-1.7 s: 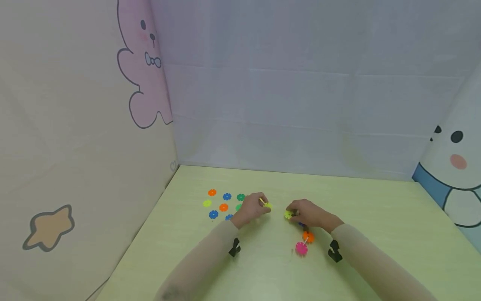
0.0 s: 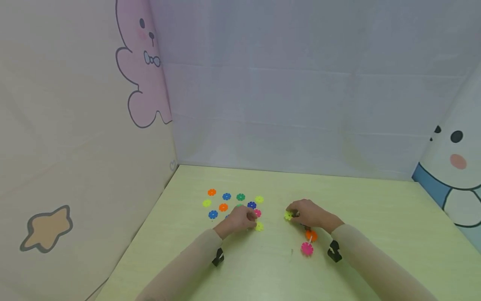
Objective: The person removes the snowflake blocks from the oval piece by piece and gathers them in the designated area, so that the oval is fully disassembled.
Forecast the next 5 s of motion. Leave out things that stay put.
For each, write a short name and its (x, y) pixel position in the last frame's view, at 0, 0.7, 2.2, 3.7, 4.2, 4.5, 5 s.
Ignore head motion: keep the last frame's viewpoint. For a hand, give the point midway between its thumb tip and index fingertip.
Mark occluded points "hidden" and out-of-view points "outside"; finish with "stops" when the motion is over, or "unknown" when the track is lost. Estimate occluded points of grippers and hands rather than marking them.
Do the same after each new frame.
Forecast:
yellow snowflake block: (288, 216) (288, 216) (287, 220) (284, 220) (284, 219) (281, 218) (270, 210)
left hand: (256, 224) (272, 217) (283, 223) (284, 217) (283, 217) (279, 215) (270, 209)

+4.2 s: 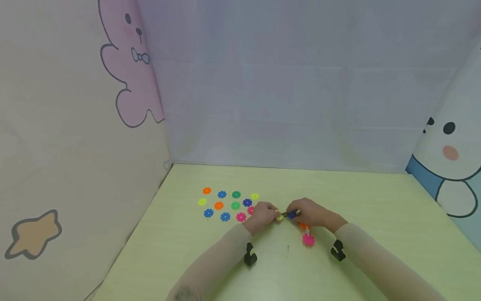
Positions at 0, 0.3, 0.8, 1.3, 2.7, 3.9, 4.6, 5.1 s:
yellow snowflake block: (280, 217) (277, 215) (266, 208) (243, 217) (231, 229) stops
left hand: (279, 214) (275, 213) (266, 206) (243, 214) (232, 219) (275, 215) (279, 217) (278, 218)

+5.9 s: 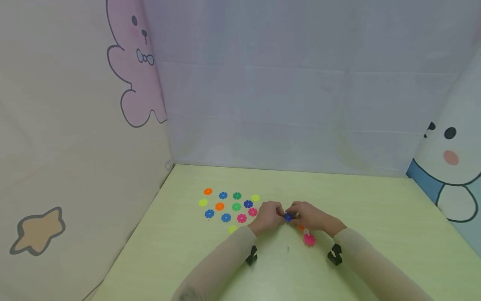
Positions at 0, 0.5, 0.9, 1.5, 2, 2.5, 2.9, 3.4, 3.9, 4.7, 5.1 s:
brown snowflake block: (283, 215) (282, 215) (274, 210) (256, 219) (250, 229) (248, 234) stops
orange snowflake block: (301, 228) (302, 228) (302, 228) (303, 228) (303, 229) (302, 228) (302, 228) (303, 228) hidden hidden (299, 219)
left hand: (283, 218) (282, 217) (275, 213) (257, 217) (249, 226) (247, 230) (246, 231) (253, 222) (273, 223) (282, 222) (281, 222)

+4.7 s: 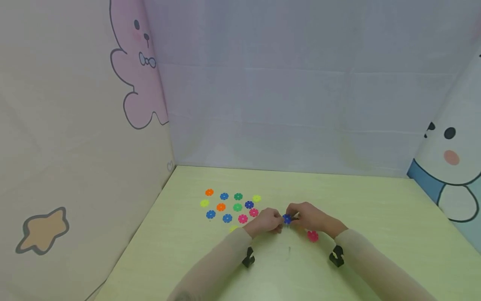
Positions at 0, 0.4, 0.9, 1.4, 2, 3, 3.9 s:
dark blue snowflake block: (287, 219) (286, 220) (285, 220) (283, 220) (282, 220) (269, 220) (266, 209)
left hand: (283, 223) (282, 222) (281, 223) (282, 224) (282, 221) (268, 219) (264, 208)

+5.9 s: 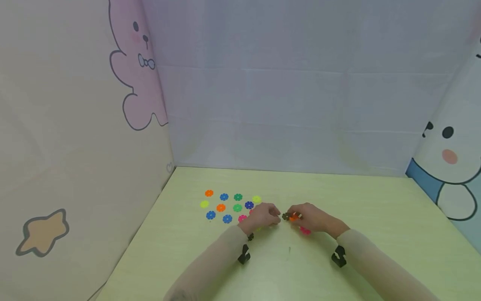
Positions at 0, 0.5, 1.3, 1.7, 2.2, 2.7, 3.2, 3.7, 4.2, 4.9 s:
brown snowflake block: (286, 217) (286, 217) (284, 216) (284, 215) (282, 216) (281, 215) (268, 202) (268, 209) (270, 218) (271, 220)
left hand: (279, 219) (282, 220) (280, 220) (284, 217) (283, 217) (281, 216) (269, 204) (269, 209) (269, 215) (269, 216)

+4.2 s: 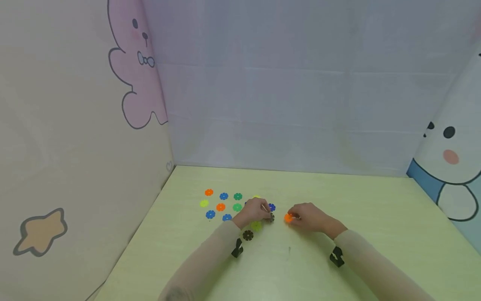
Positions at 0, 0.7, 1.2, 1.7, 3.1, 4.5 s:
orange snowflake block: (288, 218) (289, 218) (289, 218) (288, 216) (280, 214) (275, 216)

